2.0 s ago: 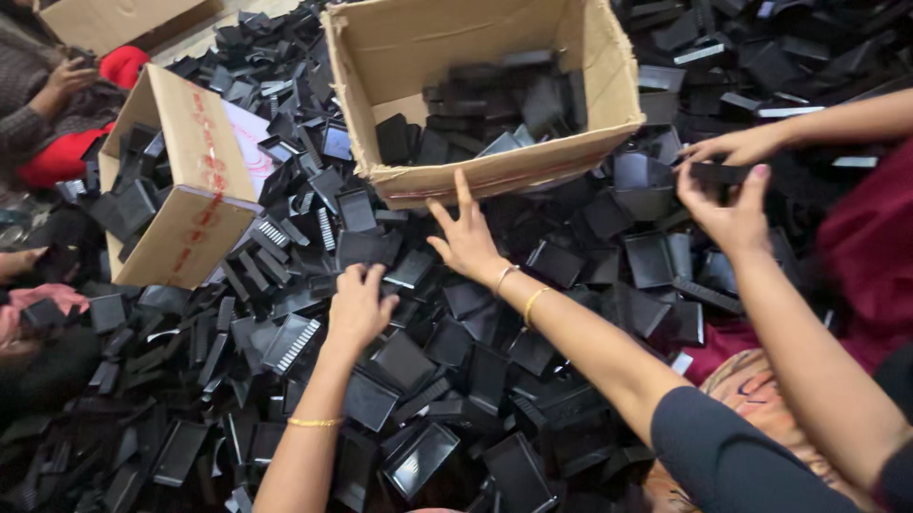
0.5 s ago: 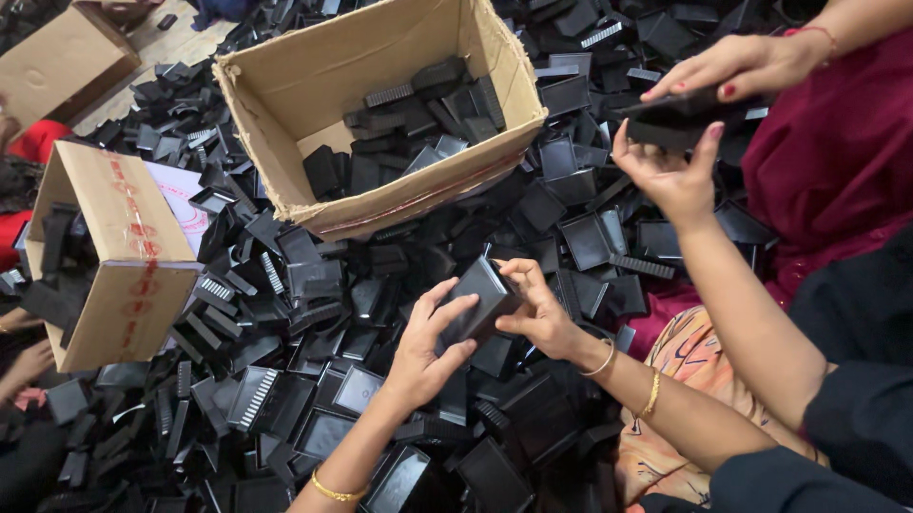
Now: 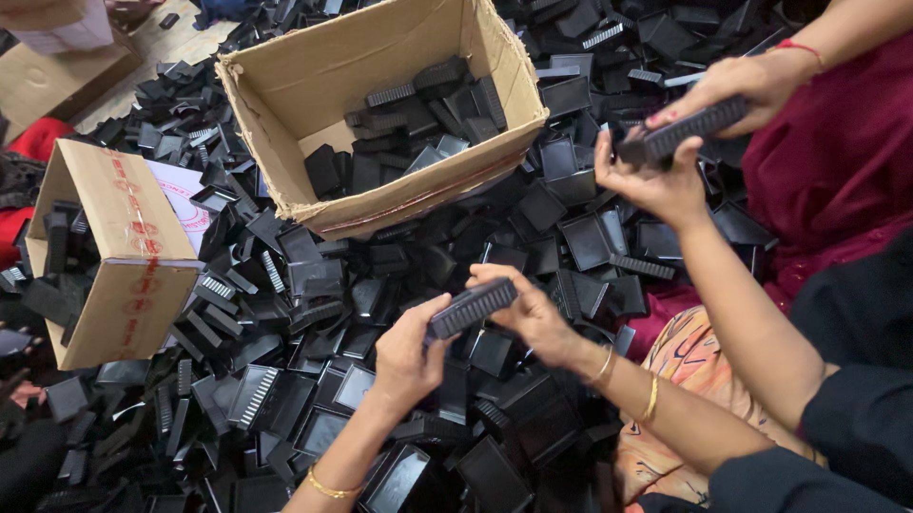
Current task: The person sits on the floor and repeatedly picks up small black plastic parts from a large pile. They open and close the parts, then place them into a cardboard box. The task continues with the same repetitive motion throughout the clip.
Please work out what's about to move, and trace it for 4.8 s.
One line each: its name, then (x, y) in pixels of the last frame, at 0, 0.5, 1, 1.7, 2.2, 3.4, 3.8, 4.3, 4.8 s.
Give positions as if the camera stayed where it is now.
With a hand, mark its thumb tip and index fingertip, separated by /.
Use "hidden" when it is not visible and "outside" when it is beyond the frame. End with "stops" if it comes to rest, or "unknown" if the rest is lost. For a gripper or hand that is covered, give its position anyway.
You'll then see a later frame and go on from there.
black plastic case: (471, 308) (410, 65) hidden hidden hidden hidden hidden hidden hidden
black plastic case: hidden hidden hidden (504, 270) (513, 273) (494, 294) (491, 297) (494, 297) (483, 271)
left hand: (451, 335)/(447, 300) (391, 311)/(370, 286) (431, 356)/(420, 326) (445, 360)/(450, 333) (480, 411)/(516, 367) (495, 331)/(481, 280) (491, 332)/(481, 278) (512, 336)/(480, 276) (442, 305)/(422, 270)
right hand: (486, 312)/(477, 272) (420, 144)/(432, 80) (503, 363)/(486, 342) (498, 292)/(496, 241) (513, 267)/(512, 236) (503, 328)/(499, 258) (505, 329)/(500, 258) (520, 288)/(504, 251) (510, 273)/(516, 250)

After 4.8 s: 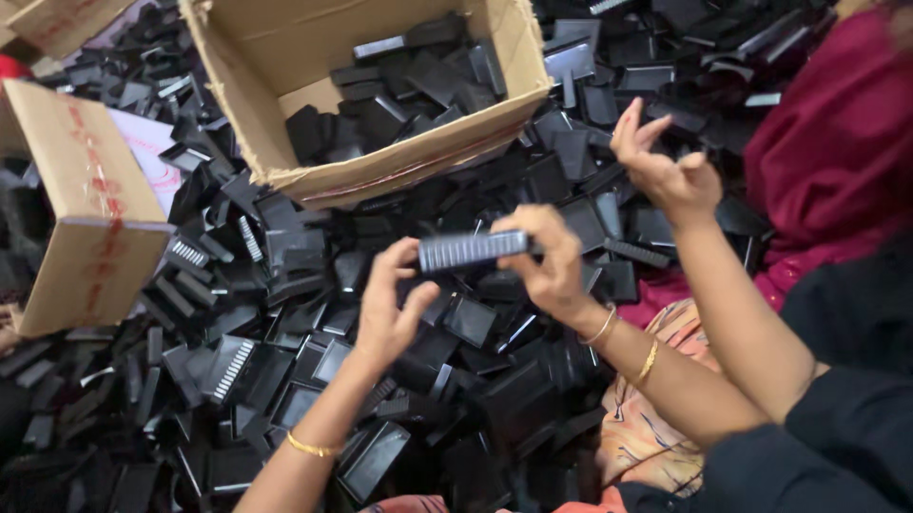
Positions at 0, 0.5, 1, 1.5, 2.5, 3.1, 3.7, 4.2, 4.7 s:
black plastic case: hidden hidden hidden (429, 267) (465, 273) hidden hidden hidden hidden
left hand: (429, 285)/(409, 248) (419, 313)/(416, 288) (402, 293)/(400, 274) (437, 283)/(427, 258) (440, 297)/(431, 265) (399, 307)/(387, 271) (491, 339)/(480, 289) (492, 335)/(481, 281) (488, 358)/(479, 305)
right hand: (502, 256)/(510, 233) (469, 357)/(466, 310) (491, 303)/(496, 258) (496, 278)/(499, 222) (493, 280)/(491, 255) (432, 278)/(439, 245) (513, 285)/(498, 270) (505, 287)/(498, 254) (513, 330)/(501, 262)

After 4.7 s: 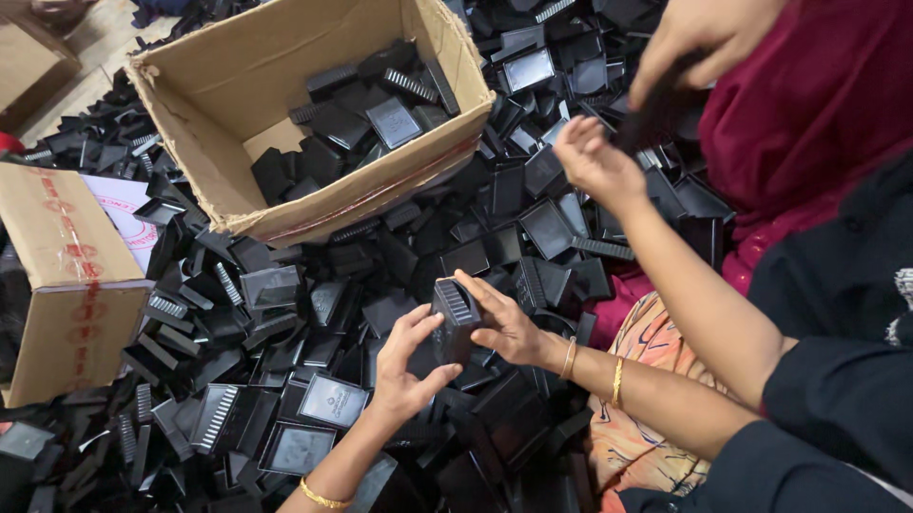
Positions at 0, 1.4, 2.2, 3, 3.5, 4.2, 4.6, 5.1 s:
black plastic case: (455, 316) (354, 65) stops
left hand: (456, 369)/(438, 317) (287, 313)/(273, 292) (346, 311)/(319, 293) (434, 351)/(416, 295) (413, 326)/(403, 294) (276, 343)/(241, 327) (264, 346)/(230, 324) (324, 317)/(299, 297)
right hand: (473, 338)/(457, 272) (357, 284)/(343, 250) (454, 348)/(452, 331) (455, 309)/(454, 242) (452, 299)/(441, 268) (390, 322)/(378, 281) (410, 309)/(402, 279) (352, 314)/(349, 279)

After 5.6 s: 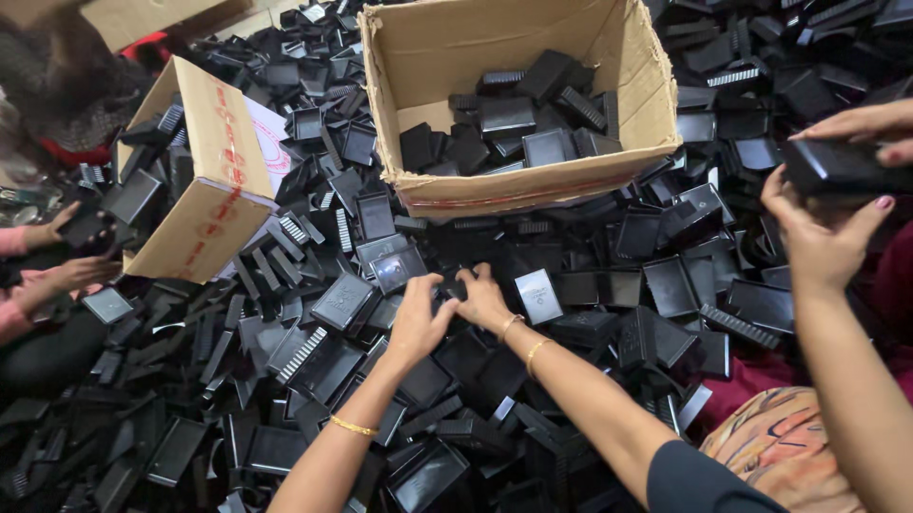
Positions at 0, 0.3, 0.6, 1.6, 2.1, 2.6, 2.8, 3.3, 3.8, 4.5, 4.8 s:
black plastic case: (448, 289) (495, 297) (549, 317) (537, 306) (565, 190) (592, 78) (592, 78) (592, 78) (592, 78) hidden hidden
black plastic case: hidden hidden hidden hidden hidden (331, 278) (389, 271) (523, 340) (537, 338) (612, 106) (612, 106)
left hand: (452, 301)/(436, 275) (505, 319)/(485, 267) (563, 360)/(551, 292) (535, 339)/(528, 303) (397, 281)/(392, 242) (375, 310)/(349, 262) (418, 292)/(389, 251) (569, 375)/(559, 302) (532, 359)/(533, 319) (331, 306)/(325, 276) (333, 331)/(346, 276)
right hand: (443, 298)/(451, 268) (505, 306)/(505, 272) (577, 328)/(579, 263) (566, 317)/(558, 284) (500, 249)/(508, 217) (549, 318)/(552, 282) (577, 341)/(567, 302) (575, 356)/(590, 276) (577, 344)/(581, 321) (515, 353)/(465, 318) (503, 378)/(471, 334)

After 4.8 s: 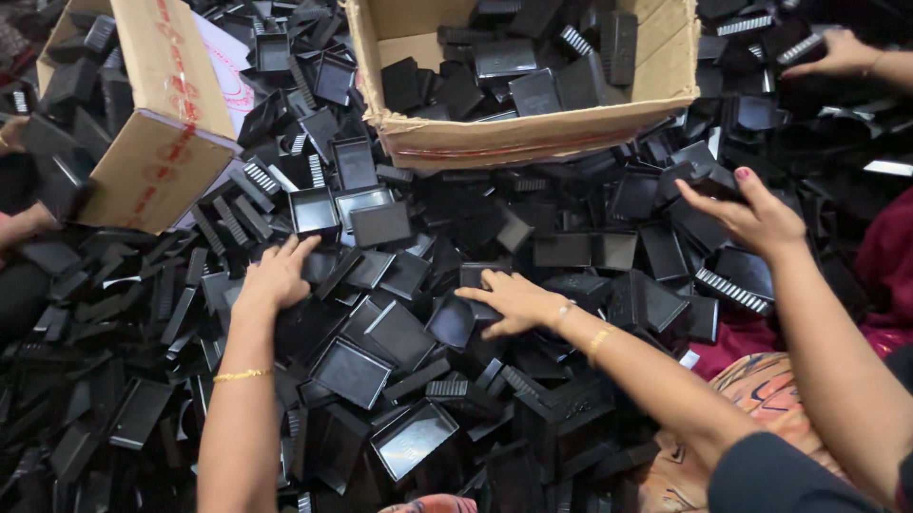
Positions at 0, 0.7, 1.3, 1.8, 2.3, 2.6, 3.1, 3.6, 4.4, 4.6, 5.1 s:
black plastic case: (317, 266) (454, 293) (569, 313) (571, 317) (550, 315) hidden hidden hidden hidden hidden hidden
black plastic case: hidden hidden hidden hidden hidden hidden (438, 325) (557, 391) (633, 343) (635, 356) (602, 305)
left hand: (309, 285)/(321, 226) (441, 306)/(446, 253) (584, 346)/(546, 277) (582, 370)/(577, 306) (519, 345)/(523, 307) (477, 419)/(478, 369) (418, 339)/(416, 301) (555, 348)/(546, 324) (644, 388)/(638, 321) (638, 403)/(635, 334) (572, 342)/(577, 299)
right hand: (489, 336)/(457, 291) (567, 305)/(532, 271) (620, 317)/(591, 256) (600, 315)/(583, 258) (589, 316)/(589, 290) (574, 170)/(600, 112) (516, 348)/(501, 329) (606, 331)/(551, 327) (701, 357)/(673, 281) (699, 361)/(663, 281) (631, 303)/(602, 274)

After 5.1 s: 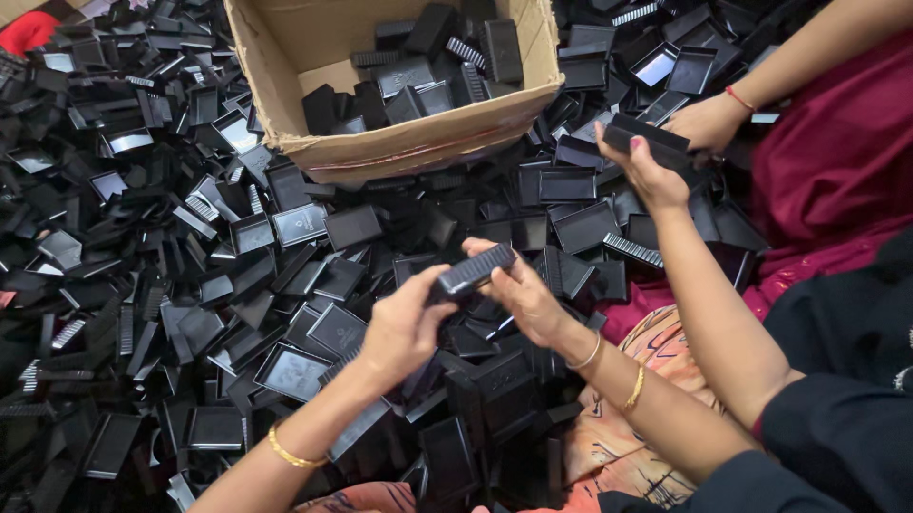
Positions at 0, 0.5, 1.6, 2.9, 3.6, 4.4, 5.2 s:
black plastic case: hidden (356, 318) (444, 303) (443, 258) outside hidden hidden
left hand: (448, 306)/(443, 267) (372, 352)/(355, 322) (444, 333)/(422, 280) (419, 305)/(408, 265) (370, 296)/(333, 256) (402, 321)/(396, 299) (449, 310)/(427, 248)
right hand: (498, 265)/(479, 245) (437, 48)/outside (459, 300)/(440, 254) (477, 263)/(472, 226) (398, 89)/(407, 25) (498, 300)/(507, 266) (457, 316)/(456, 244)

